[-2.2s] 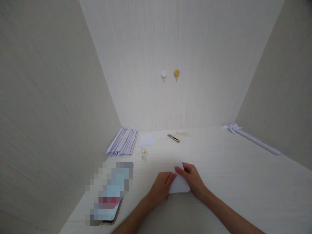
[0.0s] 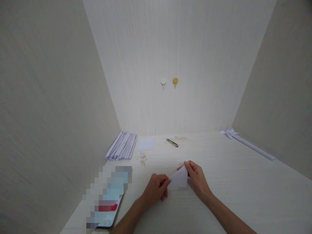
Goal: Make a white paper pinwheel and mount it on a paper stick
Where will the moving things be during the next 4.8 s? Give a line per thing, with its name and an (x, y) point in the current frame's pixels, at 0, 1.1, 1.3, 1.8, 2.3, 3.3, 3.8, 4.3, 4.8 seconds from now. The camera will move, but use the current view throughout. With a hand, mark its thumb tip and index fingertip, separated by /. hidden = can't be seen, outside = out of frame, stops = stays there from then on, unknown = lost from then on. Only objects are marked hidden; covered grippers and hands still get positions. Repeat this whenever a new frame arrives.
white paper square: (180, 179) (173, 197) (173, 196) (176, 189) (178, 185) (163, 174) (166, 181) (165, 185) (174, 195)
left hand: (171, 179)/(168, 190) (174, 178)/(171, 187) (174, 177)/(172, 186) (173, 178)/(168, 186) (172, 179)/(168, 187) (155, 162)/(155, 165) (164, 168)/(164, 173) (162, 166)/(165, 174) (170, 172)/(165, 180)
right hand: (184, 162)/(185, 171) (173, 174)/(180, 183) (174, 173)/(180, 182) (178, 167)/(183, 176) (180, 164)/(184, 173) (173, 172)/(175, 179) (171, 176)/(174, 185) (169, 183)/(174, 190) (171, 180)/(177, 187)

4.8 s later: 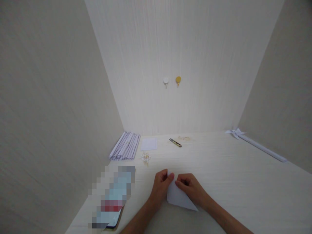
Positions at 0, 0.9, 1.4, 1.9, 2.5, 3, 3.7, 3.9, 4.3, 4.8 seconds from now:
white paper square: (178, 196) (170, 183) (167, 183) (167, 183) (167, 182) (168, 182) (168, 181) (169, 185) (176, 195) (171, 185)
left hand: (174, 173)/(169, 181) (166, 166)/(163, 174) (160, 164)/(159, 173) (160, 164)/(163, 169) (162, 164)/(166, 170) (167, 167)/(170, 175) (151, 159)/(161, 163) (165, 164)/(166, 174) (169, 169)/(169, 180) (162, 164)/(163, 173)
right hand: (175, 181)/(182, 188) (174, 179)/(179, 187) (173, 182)/(177, 189) (173, 182)/(176, 188) (173, 181)/(177, 188) (174, 180)/(179, 187) (175, 180)/(181, 188) (174, 181)/(180, 189) (174, 182)/(179, 189) (177, 172)/(180, 181)

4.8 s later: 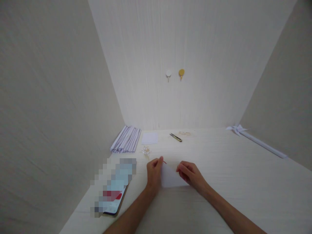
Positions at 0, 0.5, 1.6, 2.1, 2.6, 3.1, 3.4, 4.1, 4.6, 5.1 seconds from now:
white paper square: (170, 177) (172, 183) (168, 183) (171, 168) (171, 165) (173, 162) (173, 164) (173, 164) (173, 166) (171, 159)
left hand: (161, 157)/(163, 166) (168, 160)/(164, 170) (166, 158)/(167, 169) (167, 160)/(167, 165) (172, 164)/(173, 163) (167, 161)/(166, 163) (165, 160)/(165, 163) (164, 161)/(164, 162) (161, 163)/(164, 159) (165, 161)/(166, 163)
right hand: (177, 166)/(179, 174) (173, 173)/(181, 180) (174, 179)/(169, 179) (179, 168)/(174, 167) (174, 174)/(169, 163) (181, 161)/(179, 165) (182, 161)/(180, 165) (183, 164)/(179, 156) (181, 168)/(179, 163) (180, 164)/(181, 169)

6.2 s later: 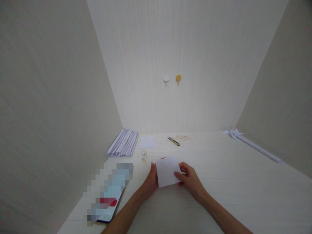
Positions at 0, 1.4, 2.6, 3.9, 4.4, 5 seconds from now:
white paper square: (168, 172) (179, 175) (181, 180) (179, 187) (179, 188) (181, 181)
left hand: (156, 162)/(168, 161) (168, 182)/(180, 168) (169, 186)/(183, 171) (176, 179)/(178, 185) (177, 179)/(178, 187) (178, 183)/(178, 177)
right hand: (174, 172)/(177, 172) (173, 173)/(170, 170) (180, 163)/(175, 169) (177, 167)/(177, 171) (177, 168)/(178, 173) (182, 162)/(183, 169)

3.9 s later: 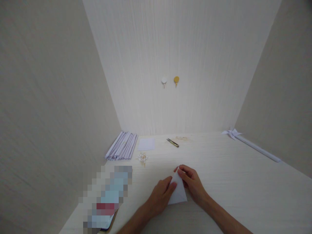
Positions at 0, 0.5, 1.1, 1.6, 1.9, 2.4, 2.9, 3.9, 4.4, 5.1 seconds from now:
white paper square: (179, 190) (179, 192) (181, 184) (170, 172) (167, 179) (168, 185) (166, 183) (166, 182) (165, 186) (165, 180)
left hand: (176, 182)/(178, 188) (176, 182)/(178, 190) (177, 186)/(178, 179) (159, 165)/(158, 173) (161, 167)/(159, 174) (163, 171)/(165, 165) (162, 168)/(164, 166) (161, 166)/(164, 167) (159, 167)/(160, 173) (161, 167)/(157, 177)
right hand: (177, 169)/(176, 174) (177, 171)/(178, 175) (182, 164)/(182, 172) (179, 167)/(180, 172) (172, 176)/(171, 182) (169, 186)/(172, 195) (167, 185)/(171, 193) (166, 186)/(170, 194) (166, 187)/(175, 197) (168, 184)/(173, 191)

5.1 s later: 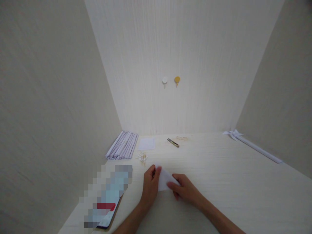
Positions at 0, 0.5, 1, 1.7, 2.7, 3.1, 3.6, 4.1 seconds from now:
white paper square: (165, 179) (164, 179) (163, 177) (162, 176) (175, 194) (174, 195) (176, 202) (179, 205)
left hand: (160, 166)/(157, 176) (158, 166)/(156, 175) (155, 165)/(155, 173) (154, 164)/(153, 172) (170, 174)/(165, 181) (172, 175)/(166, 181) (178, 183)/(172, 179) (179, 185)/(177, 174)
right hand: (167, 183)/(173, 191) (168, 184)/(172, 189) (167, 184)/(171, 187) (170, 178)/(171, 187) (170, 181)/(173, 188) (171, 177)/(176, 187) (172, 175)/(178, 184) (173, 173)/(177, 182)

